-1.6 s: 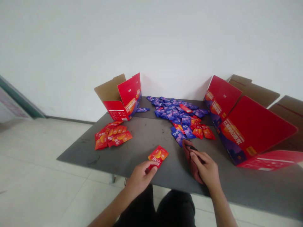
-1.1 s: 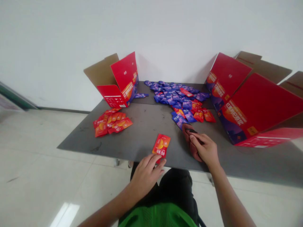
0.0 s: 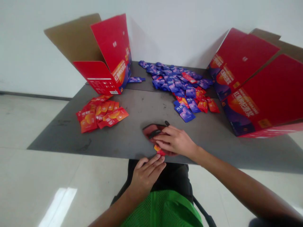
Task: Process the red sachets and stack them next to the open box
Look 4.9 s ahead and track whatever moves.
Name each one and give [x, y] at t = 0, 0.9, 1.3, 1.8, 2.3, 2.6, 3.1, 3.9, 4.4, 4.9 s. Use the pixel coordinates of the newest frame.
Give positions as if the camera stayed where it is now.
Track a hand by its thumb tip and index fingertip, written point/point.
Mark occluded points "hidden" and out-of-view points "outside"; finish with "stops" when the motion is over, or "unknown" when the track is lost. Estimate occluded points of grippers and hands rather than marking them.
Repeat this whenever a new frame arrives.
red sachet: [160, 149] [164, 142] [164, 141] [164, 141] [164, 144] [160, 153] [163, 146] [163, 147] [167, 133] [164, 156]
brown cloth with black trim: [156, 134] [163, 114] [163, 116] [161, 119] [160, 124] [155, 134] [160, 121] [157, 128] [153, 144] [156, 134]
right hand: [158, 142]/[154, 139] [162, 125]/[159, 121] [163, 123]/[161, 121] [162, 124]/[160, 122] [162, 130]/[159, 127] [160, 143]/[156, 138] [162, 133]/[158, 129] [160, 136]/[156, 133] [156, 150]/[153, 147] [160, 143]/[155, 138]

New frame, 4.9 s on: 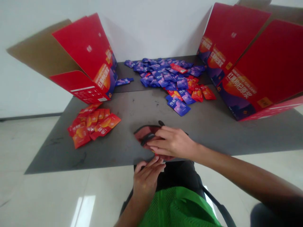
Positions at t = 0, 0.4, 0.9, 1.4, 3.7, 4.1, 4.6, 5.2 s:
red sachet: [162, 157] [160, 141] [161, 141] [162, 137] [98, 118] [105, 117] stops
brown cloth with black trim: [149, 137] [159, 110] [159, 114] [195, 131] hidden hidden [200, 132] [200, 132]
left hand: [158, 168]/[166, 167] [160, 168]/[167, 167] [159, 168]/[167, 167] [167, 167]/[167, 155] [93, 128]/[95, 129] [103, 128]/[100, 124] [138, 139]/[135, 133] [175, 94]/[169, 92]
right hand: [154, 146]/[149, 141] [159, 119]/[157, 116] [160, 121]/[158, 118] [196, 130]/[193, 123] unknown

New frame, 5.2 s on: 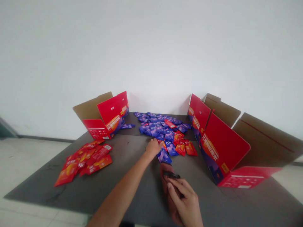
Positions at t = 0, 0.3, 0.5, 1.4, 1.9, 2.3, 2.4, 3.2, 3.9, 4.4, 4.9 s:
red sachet: [162, 146] [162, 143] [161, 144] [130, 190] [125, 190] [123, 196] [126, 196] [138, 183] [141, 172] [140, 175] [134, 199]
brown cloth with black trim: [169, 185] [171, 185] [171, 185] [173, 186] [147, 194] [150, 162] [154, 161] [161, 173] [125, 188] [124, 192] [129, 176]
purple sachet: [164, 157] [164, 157] [164, 157] [164, 157] [164, 157] [157, 150] [158, 146] [159, 149] stops
left hand: [162, 143]/[159, 141] [163, 140]/[160, 138] [160, 139]/[158, 137] [133, 178]/[134, 177] [125, 180]/[128, 172] [121, 184]/[125, 177] [125, 184]/[128, 176] [137, 214]/[141, 197] [128, 226]/[137, 215] stops
right hand: [170, 186]/[167, 179] [171, 185]/[167, 178] [171, 185]/[168, 178] [173, 183]/[171, 176] [149, 194]/[145, 192] [148, 162]/[146, 160] [151, 158]/[150, 156] [161, 172]/[160, 167] [127, 192]/[127, 190] [127, 197]/[126, 193] [130, 185]/[129, 181]

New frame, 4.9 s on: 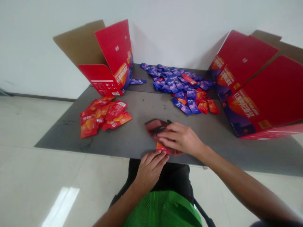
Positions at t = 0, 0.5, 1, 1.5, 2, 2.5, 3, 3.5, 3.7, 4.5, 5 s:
red sachet: [163, 148] [164, 146] [164, 143] [165, 142] [165, 143] [164, 143] [164, 147] [163, 149] [165, 143] [164, 145] [165, 142]
brown cloth with black trim: [159, 131] [158, 124] [161, 116] [166, 114] [166, 113] [160, 119] [158, 126] [157, 132] [166, 114] [159, 119] [168, 110]
right hand: [163, 139]/[159, 135] [161, 134]/[157, 131] [161, 125]/[158, 122] [164, 121]/[161, 118] [164, 119]/[161, 118] [162, 124]/[159, 123] [160, 132]/[157, 131] [160, 138]/[156, 136] [166, 119]/[163, 117] [161, 129]/[158, 127] [167, 116]/[165, 114]

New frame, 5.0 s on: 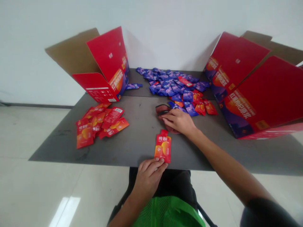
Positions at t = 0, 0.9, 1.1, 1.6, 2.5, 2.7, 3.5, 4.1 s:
red sachet: [163, 148] [164, 149] [166, 145] [171, 144] [168, 145] [168, 145] [166, 150] [167, 144]
brown cloth with black trim: [165, 114] [210, 149] [210, 149] [210, 150] [167, 125] [169, 123] [161, 132] [166, 123]
left hand: [162, 170]/[168, 164] [166, 134]/[165, 129] [169, 130]/[165, 135] [165, 166]/[171, 160] [163, 169]/[169, 162] stops
right hand: [164, 121]/[162, 119] [212, 150]/[209, 143] [212, 150]/[209, 143] [210, 150]/[208, 142] [169, 131]/[167, 128] [170, 135]/[167, 131] [166, 140]/[161, 137] [169, 132]/[164, 129]

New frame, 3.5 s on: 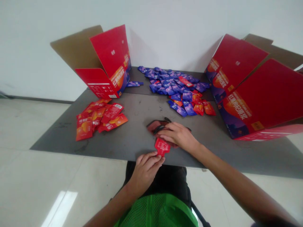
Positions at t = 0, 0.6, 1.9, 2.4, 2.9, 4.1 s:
red sachet: [162, 146] [163, 141] [159, 154] [161, 148] [163, 140] [164, 139]
brown cloth with black trim: [159, 129] [163, 120] [157, 139] [159, 128] [165, 113] [194, 135]
left hand: [159, 165]/[165, 158] [160, 164]/[165, 158] [160, 164]/[165, 159] [160, 164]/[165, 160] [160, 164]/[165, 158] [167, 165]/[168, 147]
right hand: [163, 137]/[159, 134] [166, 129]/[162, 126] [160, 147]/[157, 143] [161, 139]/[157, 135] [164, 120]/[162, 117] [195, 136]/[193, 130]

